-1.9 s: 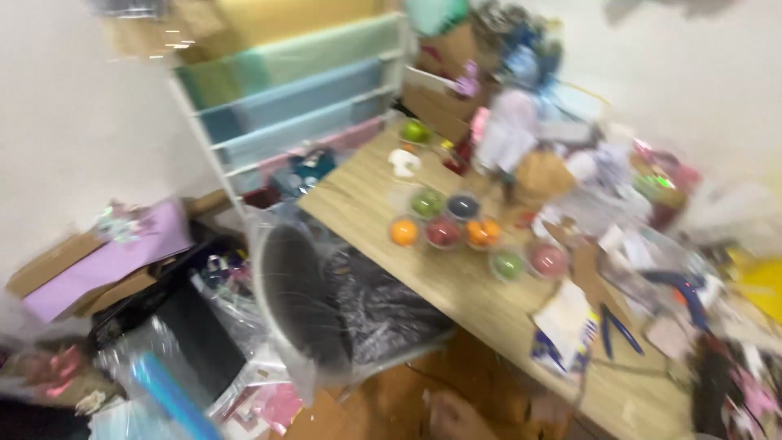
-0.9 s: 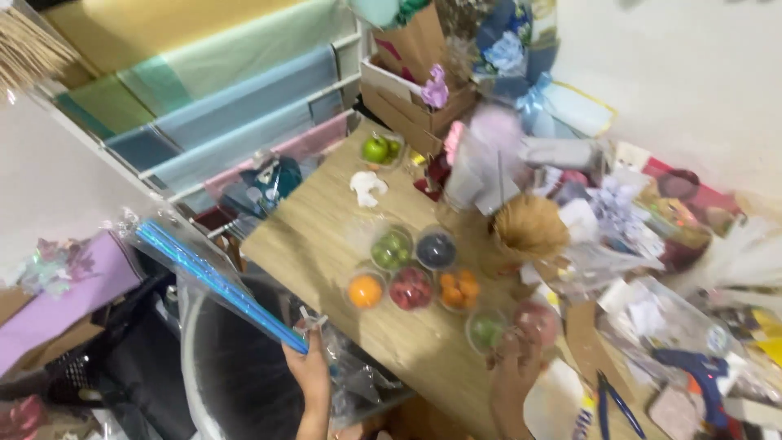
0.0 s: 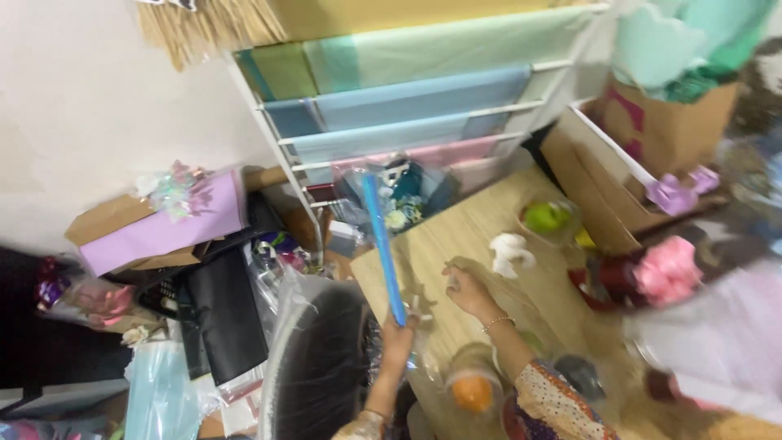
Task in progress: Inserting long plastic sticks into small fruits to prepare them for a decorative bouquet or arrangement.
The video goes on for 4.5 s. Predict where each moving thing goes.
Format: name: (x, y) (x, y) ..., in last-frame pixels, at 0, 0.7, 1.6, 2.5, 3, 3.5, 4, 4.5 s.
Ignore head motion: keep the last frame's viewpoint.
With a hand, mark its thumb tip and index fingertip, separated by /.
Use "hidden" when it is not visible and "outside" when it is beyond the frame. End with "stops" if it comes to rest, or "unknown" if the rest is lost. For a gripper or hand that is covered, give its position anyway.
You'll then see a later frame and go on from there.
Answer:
bundle of long colored plastic sticks: (386, 259) (409, 253) (388, 261) (347, 278) (317, 276) (327, 284) (324, 303) (308, 306)
clear plastic packaging sleeve: (386, 259) (411, 253) (390, 261) (348, 277) (317, 276) (327, 284) (318, 301) (303, 305)
left hand: (416, 315)/(408, 305) (441, 303)/(432, 287) (415, 305)/(397, 299) (374, 304)/(382, 308) (359, 313)/(372, 303) (394, 308)/(389, 292) (387, 304)/(391, 289) (388, 310)/(389, 302)
right hand: (450, 287)/(442, 273) (438, 282)/(438, 273) (474, 282)/(475, 279) (425, 265)/(441, 238) (404, 316)/(399, 313) (413, 340)/(412, 304) (437, 322)/(442, 307) (459, 347)/(456, 324)

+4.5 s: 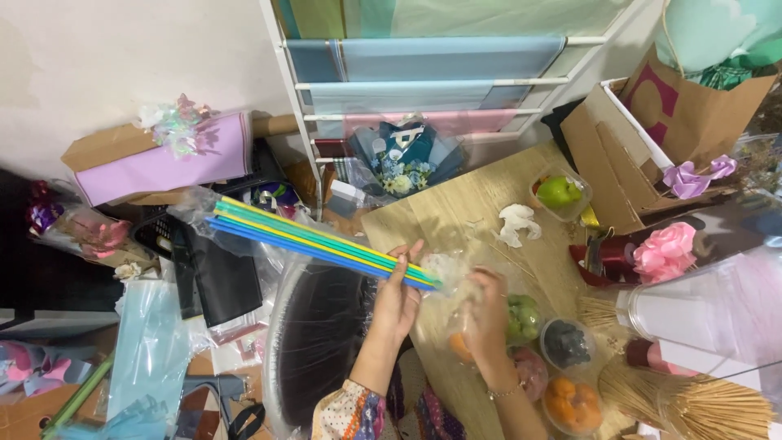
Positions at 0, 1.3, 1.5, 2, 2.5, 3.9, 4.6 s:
bundle of long colored plastic sticks: (326, 246) (361, 233) (352, 244) (351, 228) (369, 241) outside (325, 257)
clear plastic packaging sleeve: (323, 244) (356, 230) (348, 242) (351, 228) (369, 241) outside (325, 257)
left hand: (404, 258)/(405, 251) (433, 268)/(433, 253) (438, 272)/(432, 265) (439, 266)/(433, 259) (449, 276)/(442, 272) outside (389, 295)/(389, 286)
right hand: (470, 298)/(469, 277) (449, 269)/(453, 253) (464, 259)/(467, 249) (439, 281)/(447, 261) (463, 271)/(464, 264) (222, 404)/(211, 397) (526, 227)/(536, 224)

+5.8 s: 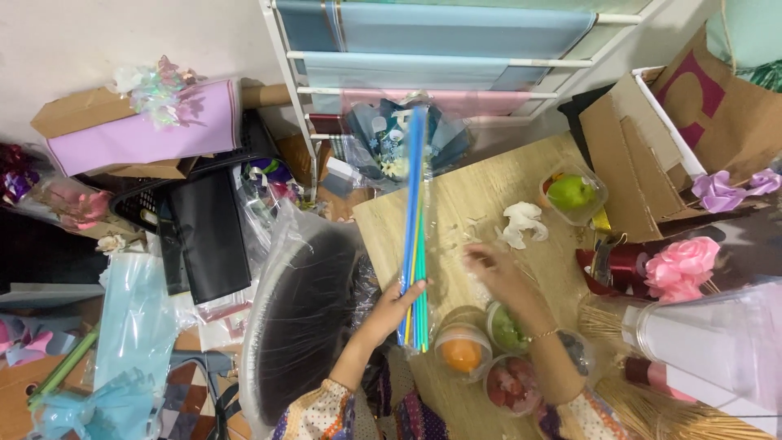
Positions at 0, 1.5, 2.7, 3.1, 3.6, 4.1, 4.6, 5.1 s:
bundle of long colored plastic sticks: (415, 232) (484, 256) (404, 277) (505, 234) (509, 276) (508, 287) (499, 286) (499, 286)
clear plastic packaging sleeve: (415, 232) (379, 272) (152, 329) (281, 332) (322, 328) (377, 327) (406, 285) (446, 271)
left hand: (424, 280)/(425, 290) (385, 322)/(386, 290) (65, 354)/(43, 325) (253, 308)/(255, 288) (310, 295)/(319, 277) (376, 294)/(390, 279) (396, 239)/(407, 223) (458, 295)/(466, 255)
right hand: (465, 261)/(466, 248) (468, 269)/(460, 284) (419, 310)/(403, 307) (522, 263)/(520, 256) (505, 285)/(504, 270) (523, 290)/(512, 278) (393, 344)/(403, 286) (467, 272)/(468, 228)

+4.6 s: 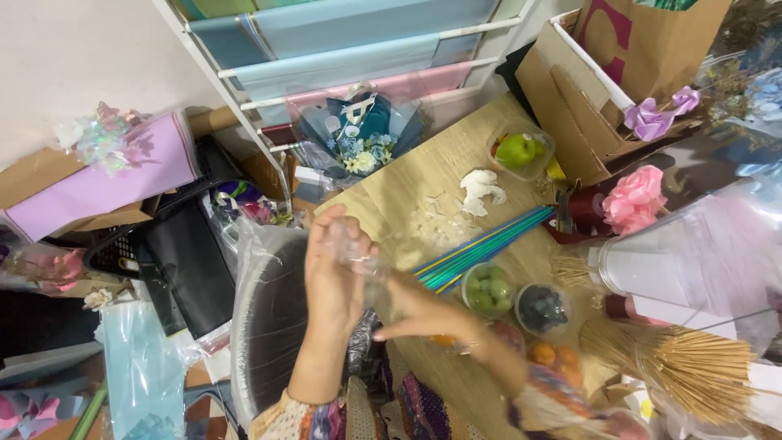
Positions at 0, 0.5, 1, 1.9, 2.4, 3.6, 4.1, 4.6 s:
clear plastic packaging sleeve: (364, 271) (403, 250) (572, 77) (536, 159) stops
single blue plastic stick: hidden hidden hidden (439, 255) (355, 269) outside outside outside
small clear plastic stick cup: hidden hidden hidden (445, 226) (455, 246) (460, 380) (452, 388) (457, 379)
left hand: (334, 228)/(343, 211) (409, 270)/(408, 230) (378, 265)/(384, 260) (377, 287)/(375, 284) (248, 269)/(257, 271) (403, 410)/(413, 392) (406, 418)/(416, 403) (395, 394)/(406, 377)
right hand: (364, 330)/(369, 273) (413, 245)/(408, 204) (623, 130)/(623, 119) (446, 239)/(442, 235) (451, 245)/(448, 241) (459, 370)/(451, 379) (446, 379)/(441, 384) (466, 368)/(464, 377)

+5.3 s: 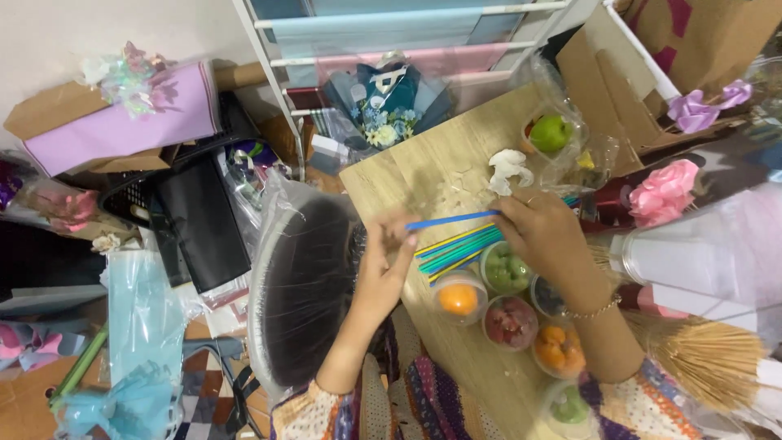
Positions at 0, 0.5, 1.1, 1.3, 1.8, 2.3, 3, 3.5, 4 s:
single blue plastic stick: (489, 214) (438, 251) (344, 404) (351, 412) (323, 423) (343, 416) (359, 405) (478, 262) (427, 179)
small clear plastic stick cup: hidden hidden (466, 323) (459, 339) (442, 352) (442, 337) (456, 314) (601, 160) (502, 116)
left hand: (413, 249)/(404, 233) (388, 255)/(399, 231) (413, 340)/(428, 323) (426, 350)/(440, 328) (425, 354)/(428, 348) (435, 337)/(433, 331) (428, 342)/(442, 357) (384, 339)/(402, 337) (364, 226)/(367, 226)
right hand: (492, 218)/(495, 212) (456, 265)/(460, 251) (478, 316)/(470, 278) (465, 335)/(463, 308) (452, 341)/(444, 325) (450, 338)/(440, 299) (447, 315)/(436, 319) (582, 168)/(574, 168) (495, 205)/(490, 199)

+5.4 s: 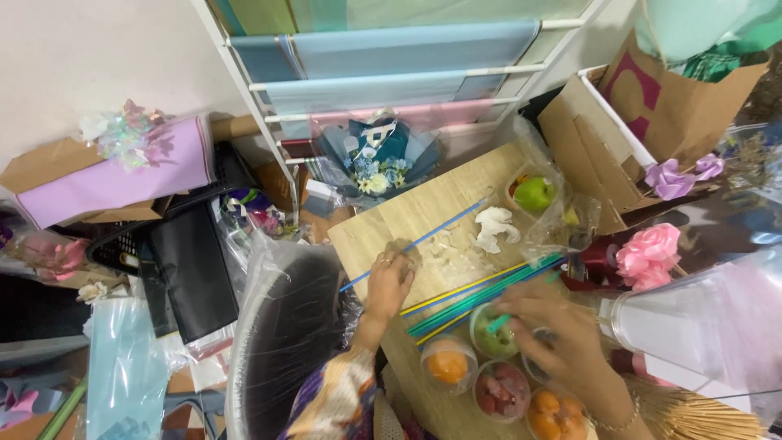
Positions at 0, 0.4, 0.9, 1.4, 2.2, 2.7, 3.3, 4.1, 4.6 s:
single green plastic stick: (519, 306) (530, 348) (545, 430) outside outside (511, 289) (391, 241) (398, 241) (398, 241)
small clear plastic stick cup: hidden (357, 313) (331, 402) outside outside (621, 174) (470, 196) (472, 189) (472, 189)
left hand: (410, 269)/(410, 266) (366, 319)/(364, 316) (330, 430)/(339, 419) outside outside (428, 375)/(437, 353) (373, 248)/(374, 250) (316, 325)/(326, 309) (292, 343)/(303, 328)
right hand: (511, 321)/(504, 309) (477, 386)/(466, 372) (375, 433)/(375, 425) outside outside (541, 280)/(547, 255) (449, 274)/(451, 263) (417, 320)/(411, 321) (424, 316)/(419, 327)

